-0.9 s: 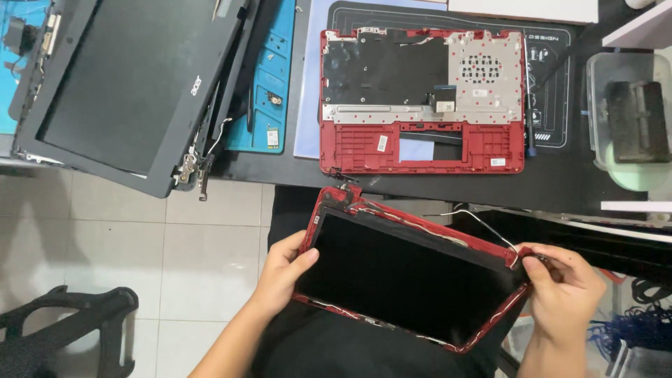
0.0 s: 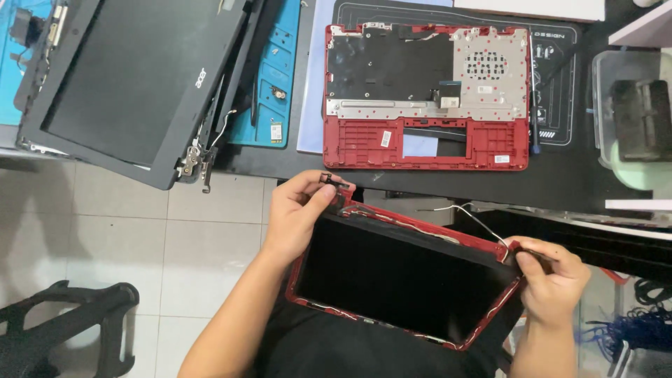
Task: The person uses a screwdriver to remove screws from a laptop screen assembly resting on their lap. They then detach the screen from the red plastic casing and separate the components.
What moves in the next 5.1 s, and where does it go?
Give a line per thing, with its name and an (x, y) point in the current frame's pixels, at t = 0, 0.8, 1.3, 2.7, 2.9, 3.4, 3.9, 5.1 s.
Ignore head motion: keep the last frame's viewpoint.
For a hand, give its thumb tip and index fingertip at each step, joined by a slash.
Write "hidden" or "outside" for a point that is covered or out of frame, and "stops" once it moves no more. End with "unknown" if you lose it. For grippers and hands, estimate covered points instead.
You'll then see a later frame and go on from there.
left hand: (332, 189)/(341, 179) (325, 195)/(327, 191) (312, 177)/(328, 194) (315, 215)/(341, 203) (312, 216)/(338, 202) (317, 205)/(339, 206) (315, 195)/(335, 202) (324, 190)/(338, 194)
right hand: (522, 256)/(519, 246) (525, 232)/(512, 235) (536, 231)/(504, 228) (528, 243)/(491, 233) (531, 231)/(491, 227) (525, 234)/(489, 232) (537, 230)/(501, 221) (542, 231)/(525, 226)

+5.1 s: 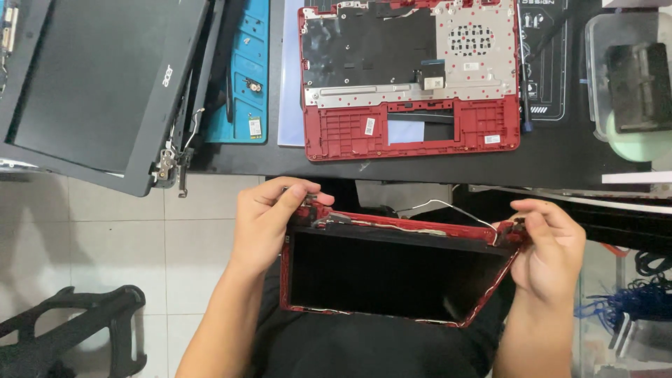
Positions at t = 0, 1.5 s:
red laptop screen assembly: (393, 272) (353, 157)
left hand: (303, 185)/(319, 189) (362, 255)/(361, 243)
right hand: (536, 214)/(519, 209) (447, 250)/(445, 208)

